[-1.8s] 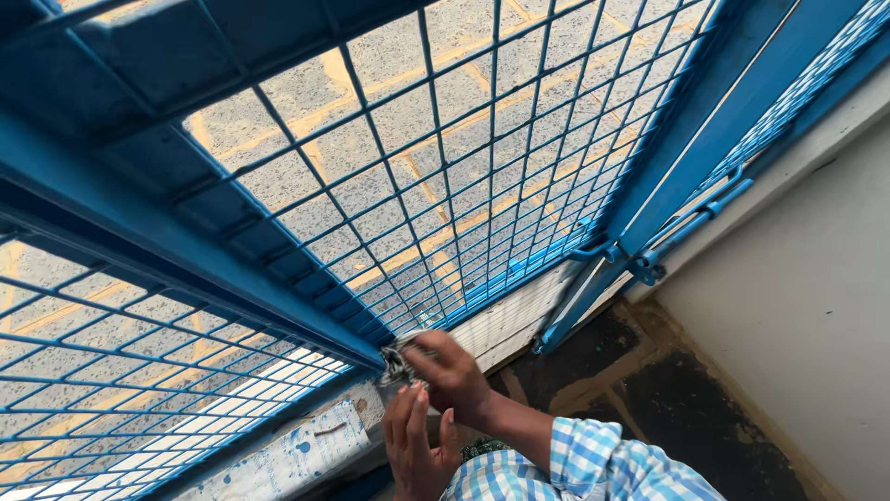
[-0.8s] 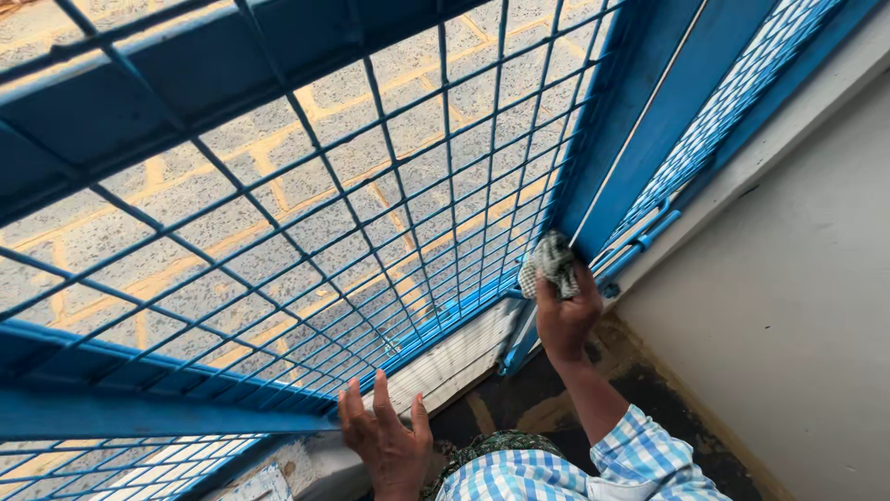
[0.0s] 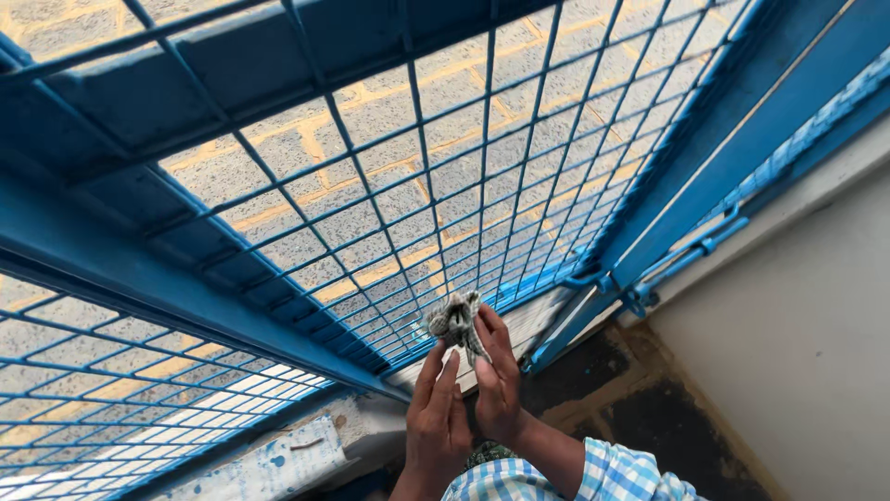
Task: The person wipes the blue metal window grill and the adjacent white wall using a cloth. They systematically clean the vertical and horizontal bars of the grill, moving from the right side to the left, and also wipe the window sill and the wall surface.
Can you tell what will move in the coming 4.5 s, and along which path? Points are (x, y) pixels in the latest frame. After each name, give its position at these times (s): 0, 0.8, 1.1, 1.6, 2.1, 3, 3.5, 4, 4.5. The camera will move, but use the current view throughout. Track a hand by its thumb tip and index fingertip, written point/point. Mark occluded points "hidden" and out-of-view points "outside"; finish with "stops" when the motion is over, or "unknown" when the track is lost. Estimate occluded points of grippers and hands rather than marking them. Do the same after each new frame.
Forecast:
grey-green checked cloth: (455, 320) (438, 336) (428, 345) (403, 356) (417, 342) (635, 241) (517, 291) (363, 364) (385, 349)
left hand: (454, 390)/(450, 353) (488, 376)/(459, 359) (470, 358)/(415, 354) (412, 370)/(378, 368) (433, 345)/(407, 343) (647, 262)/(644, 237) (512, 302)/(501, 299) (380, 361)/(357, 368) (424, 339)/(393, 353)
right hand: (483, 360)/(471, 315) (539, 389)/(471, 325) (519, 403)/(469, 336) (523, 404)/(509, 375) (572, 398)/(558, 381) (698, 235)/(759, 180) (698, 235)/(755, 186) (732, 249)/(765, 179) (676, 242)/(750, 189)

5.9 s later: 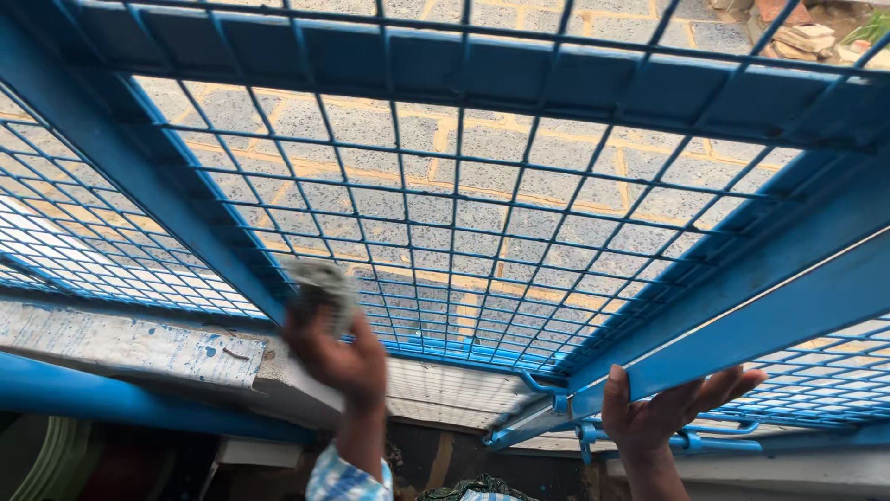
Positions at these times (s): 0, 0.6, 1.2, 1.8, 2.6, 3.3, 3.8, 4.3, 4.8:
grey-green checked cloth: (321, 291) (535, 384) (574, 321) (576, 297) (525, 311) (428, 307) (515, 286) (345, 253) (144, 229)
left hand: (345, 309)/(325, 304) (511, 393)/(523, 363) (399, 337)/(383, 304) (389, 324)/(381, 291) (387, 329)/(377, 294) (394, 333)/(382, 301) (395, 336)/(382, 305) (323, 370)/(316, 340) (187, 383)/(188, 358)
right hand: (613, 376)/(702, 367) (566, 424)/(568, 367) (568, 333)/(615, 323) (559, 313)/(596, 305) (511, 324)/(536, 308) (432, 330)/(436, 306) (500, 302)/(521, 287) (338, 266)/(339, 252) (154, 253)/(123, 237)

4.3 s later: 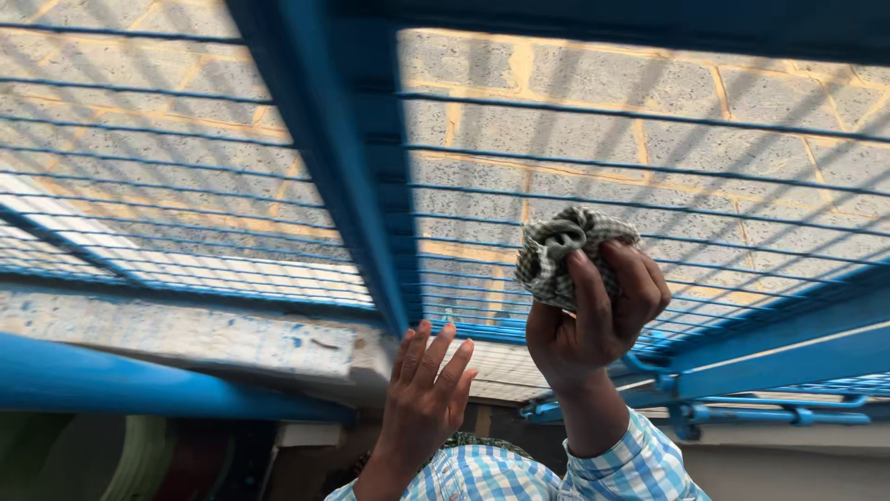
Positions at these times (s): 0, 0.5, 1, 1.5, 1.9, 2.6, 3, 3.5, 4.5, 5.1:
grey-green checked cloth: (570, 255) (324, 236) (342, 308) (331, 315) (306, 322) (186, 326) (304, 344) (141, 336) (325, 343) (286, 319)
left hand: (471, 375)/(468, 345) (321, 397)/(320, 370) (320, 404)/(325, 376) (337, 393)/(327, 338) (331, 360)/(308, 322) (207, 330)/(168, 337) (327, 347)/(296, 337) (159, 334)/(129, 346) (343, 350)/(312, 335) (302, 320)/(280, 311)
right hand: (551, 269)/(573, 255) (330, 262)/(306, 246) (354, 332)/(341, 310) (322, 356)/(334, 321) (328, 393)/(324, 367) (467, 343)/(465, 332) (472, 340)/(467, 336) (466, 349)/(465, 332) (473, 325)/(460, 327) (467, 324)/(455, 330)

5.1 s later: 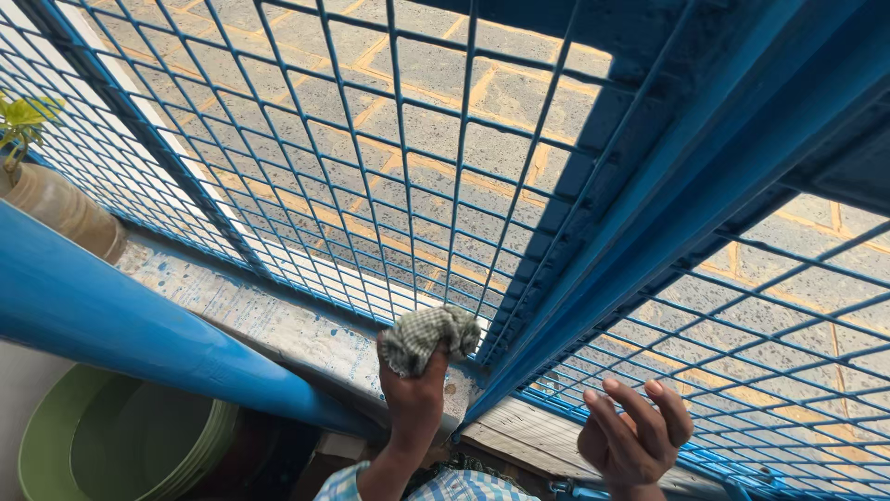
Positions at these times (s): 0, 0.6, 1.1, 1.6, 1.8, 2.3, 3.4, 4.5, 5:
grey-green checked cloth: (428, 337) (428, 339) (577, 151) (483, 357) (485, 367) (478, 359) hidden (478, 363) (674, 210)
left hand: (443, 343)/(423, 327) (434, 354)/(443, 340) (430, 353)/(420, 305) (441, 359)/(423, 304) (437, 354)/(429, 306) (431, 350)/(431, 306) (409, 337)/(434, 306) (424, 338)/(424, 301) (433, 344)/(425, 300)
right hand: (598, 397)/(587, 399) (445, 379)/(437, 336) (634, 196)/(624, 140) (497, 381)/(491, 351) (505, 386)/(495, 361) (494, 383)/(487, 353) unknown

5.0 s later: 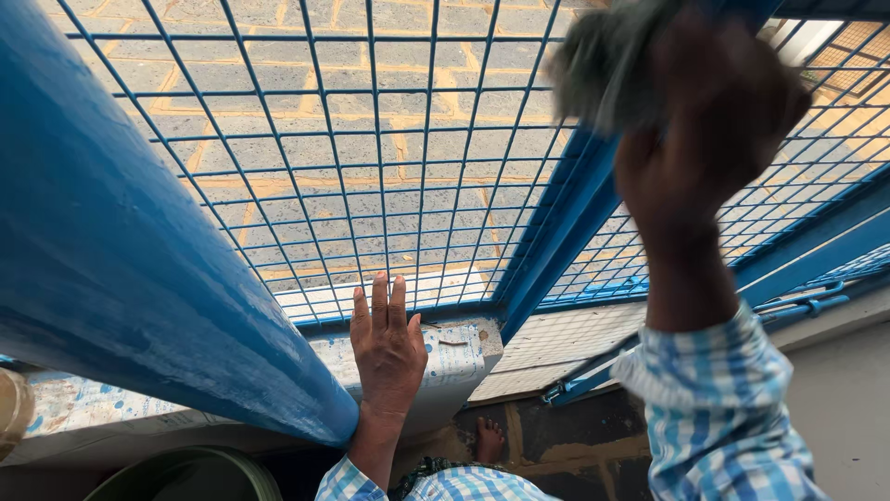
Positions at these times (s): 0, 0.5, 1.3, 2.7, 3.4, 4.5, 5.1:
grey-green checked cloth: (612, 67) (497, 271) (425, 135) (337, 27) (357, 342) (337, 271) (343, 274)
left hand: (423, 322)/(402, 283) (426, 325)/(403, 281) (423, 341)/(400, 295) (404, 375)/(408, 345) (448, 418)/(438, 420) (263, 372)/(259, 365) (345, 304)/(353, 283)
right hand: (659, 89)/(664, 46) (517, 283)/(510, 265) (459, 169)/(447, 133) (365, 56)/(339, 21) (373, 337)/(351, 334) (340, 306)/(327, 294) (390, 285)/(379, 259)

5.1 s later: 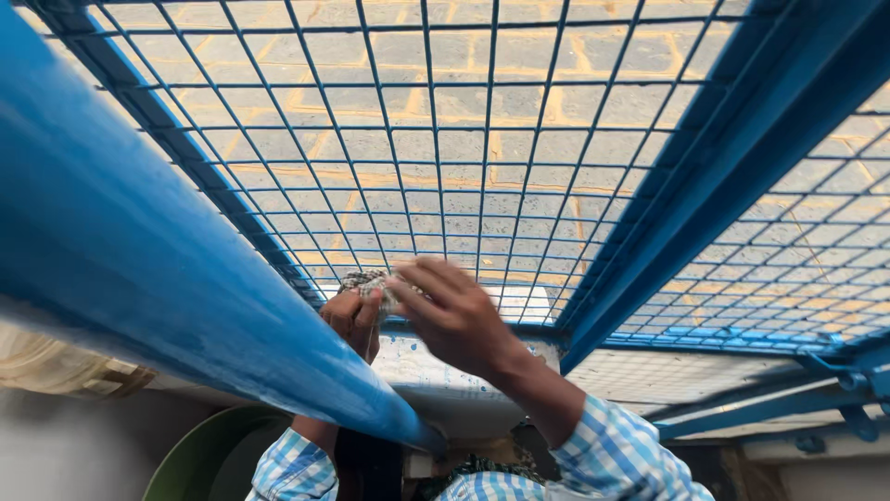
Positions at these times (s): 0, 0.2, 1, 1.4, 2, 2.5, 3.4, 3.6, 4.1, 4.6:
grey-green checked cloth: (370, 287) (385, 319) (272, 182) (334, 279) (240, 217) (203, 104) (139, 84) (174, 84) (342, 306) (370, 317)
left hand: (378, 313)/(381, 296) (384, 343)/(393, 318) (274, 219)/(257, 201) (343, 305)/(344, 285) (306, 248)/(290, 227) (266, 135)/(227, 106) (197, 119)/(137, 84) (247, 117)/(198, 82) (358, 322)/(360, 302) (378, 322)/(375, 308)
right hand: (408, 303)/(396, 278) (488, 248)/(496, 221) (485, 231)/(490, 205) (485, 223)/(485, 195) (324, 181)/(316, 128) (304, 196)/(275, 151) (275, 172)/(245, 120) (316, 124)/(282, 58) (296, 123)/(290, 68) (295, 122)/(288, 68)

